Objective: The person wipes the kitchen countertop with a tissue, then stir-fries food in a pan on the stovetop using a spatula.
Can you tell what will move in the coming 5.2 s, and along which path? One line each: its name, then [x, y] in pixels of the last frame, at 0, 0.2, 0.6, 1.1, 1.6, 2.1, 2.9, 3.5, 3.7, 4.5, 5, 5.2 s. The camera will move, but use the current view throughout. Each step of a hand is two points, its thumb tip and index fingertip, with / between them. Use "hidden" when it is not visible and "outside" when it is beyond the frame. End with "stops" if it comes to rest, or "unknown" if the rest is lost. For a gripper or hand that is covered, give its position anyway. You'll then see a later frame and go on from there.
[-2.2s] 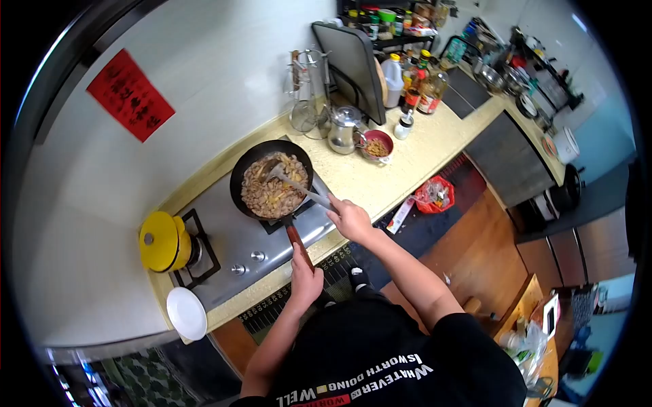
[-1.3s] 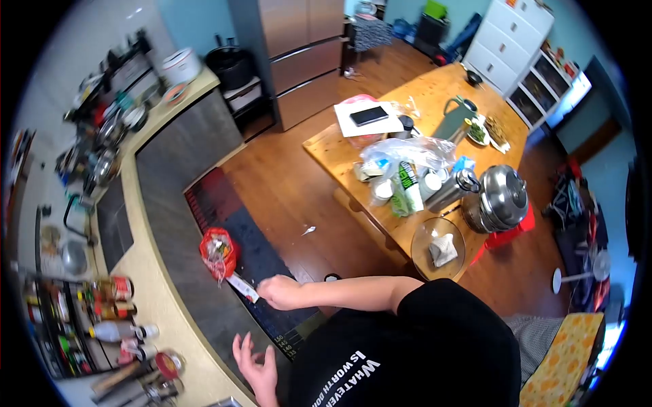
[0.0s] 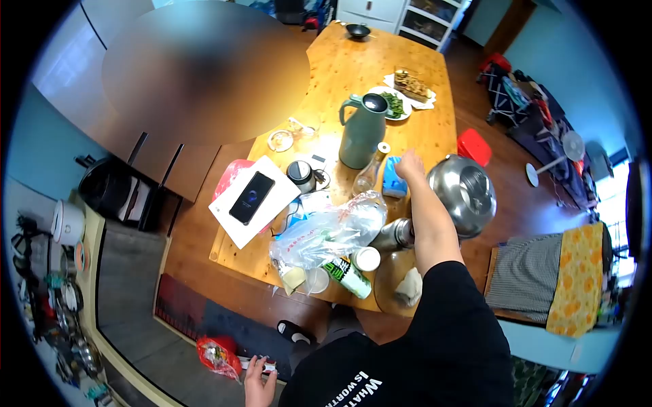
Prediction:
white paper tissue: hidden hidden [414, 145] outside outside outside outside outside outside outside outside outside
left hand: [274, 372]/[265, 358] [286, 371]/[274, 357] [299, 379]/[288, 366] outside outside outside outside outside outside outside outside outside
right hand: [402, 160]/[407, 156] [404, 158]/[404, 157] [429, 133]/[431, 134] outside outside [310, 405]/[306, 396] [291, 396]/[290, 386] [240, 372]/[238, 363] [251, 383]/[250, 375] outside outside outside

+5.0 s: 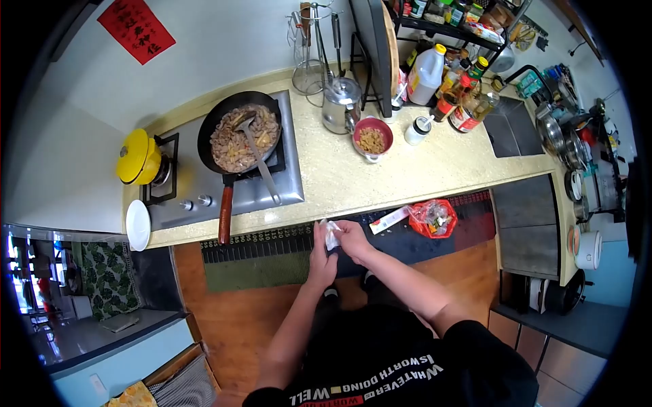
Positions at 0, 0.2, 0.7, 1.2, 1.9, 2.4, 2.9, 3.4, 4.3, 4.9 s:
white paper tissue: [331, 234] [306, 157] [286, 148] [350, 189] [399, 167] [424, 184] [435, 167] [444, 187] [481, 212] hidden
left hand: [331, 251]/[317, 223] [300, 285]/[295, 272] [304, 365]/[303, 361] [287, 347]/[284, 344] [284, 347]/[281, 342] [292, 330]/[290, 324] [318, 308]/[314, 303] [320, 302]/[316, 299] [336, 308]/[332, 302] [296, 298]/[292, 295]
right hand: [332, 227]/[325, 227] [317, 160]/[307, 153] [292, 155]/[289, 150] [338, 211]/[355, 186] [378, 177]/[400, 161] [409, 199]/[426, 183] [427, 175]/[439, 163] [437, 201]/[445, 188] [484, 215]/[482, 213] [373, 270]/[382, 273]

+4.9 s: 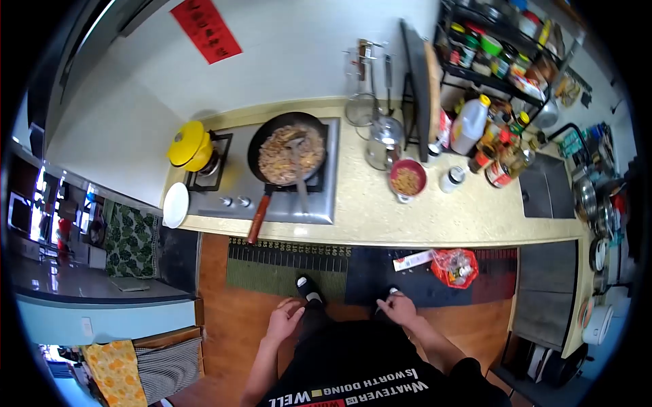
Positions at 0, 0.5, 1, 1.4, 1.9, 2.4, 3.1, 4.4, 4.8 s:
metal spatula: [300, 175] [294, 171] [304, 169] [298, 164] [278, 153] [272, 153] [256, 144] [295, 160] [291, 158]
left hand: [301, 309]/[298, 305] [242, 243]/[246, 234] [261, 240]/[252, 216] stops
right hand: [379, 302]/[387, 307] [297, 209]/[306, 189] [313, 191]/[314, 185] [313, 175]/[317, 177] [278, 135]/[280, 134] [271, 145]/[278, 147] [254, 127]/[255, 125] [312, 185]/[303, 166] [305, 180]/[299, 176]

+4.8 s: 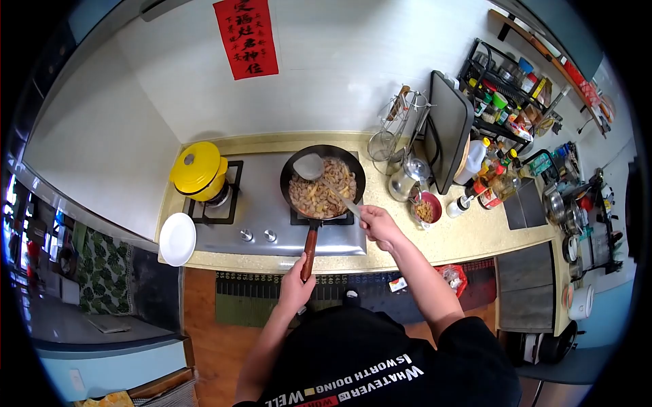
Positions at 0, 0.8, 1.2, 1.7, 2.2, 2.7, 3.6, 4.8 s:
metal spatula: [335, 191] [335, 209] [361, 179] [356, 190] [362, 198] [365, 195] [330, 189] [340, 199]
right hand: [360, 214]/[353, 210] [362, 230]/[358, 230] [388, 211]/[385, 204] [381, 224]/[377, 210] [392, 227]/[385, 214] [391, 214]/[387, 210] [356, 215]/[347, 203] [361, 221]/[359, 222]

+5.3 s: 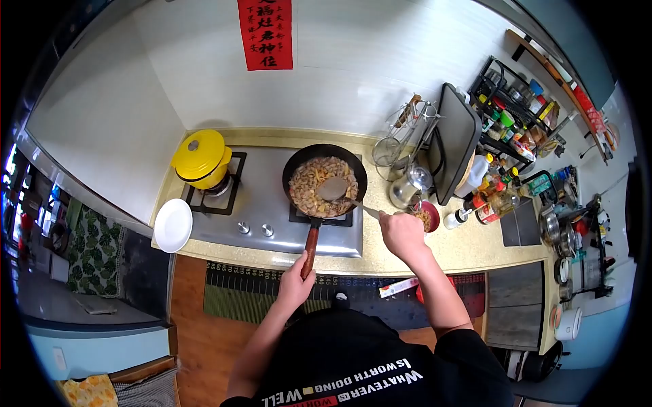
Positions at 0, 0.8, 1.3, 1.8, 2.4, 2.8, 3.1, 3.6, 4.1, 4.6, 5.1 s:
metal spatula: [358, 205] [356, 187] [344, 189] [353, 189] [337, 172] [320, 180] [335, 168] [327, 178] [348, 179] [363, 205] [350, 200]
right hand: [384, 220]/[386, 223] [386, 202]/[388, 206] [375, 187]/[378, 192] [378, 164]/[385, 161] [367, 160]/[373, 164] [348, 178]/[349, 177] [375, 157]/[374, 159] [351, 159]/[351, 158] [358, 157]/[359, 157] [385, 220]/[390, 220] [365, 221]/[364, 213]

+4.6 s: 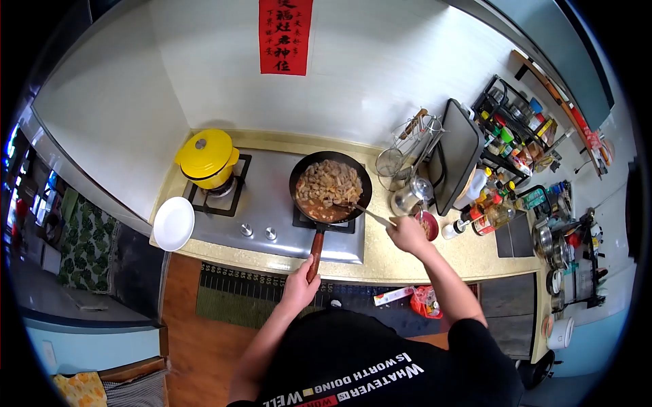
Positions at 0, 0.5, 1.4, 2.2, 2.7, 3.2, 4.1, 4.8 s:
metal spatula: [369, 213] [357, 207] [366, 201] [370, 186] [374, 175] [357, 164] [337, 152] [348, 206]
right hand: [390, 228]/[394, 228] [371, 227]/[370, 221] [398, 217]/[395, 215] [390, 164]/[394, 157] [404, 176]/[404, 173] [390, 163]/[391, 162] [365, 138]/[365, 137] [380, 237]/[385, 232]

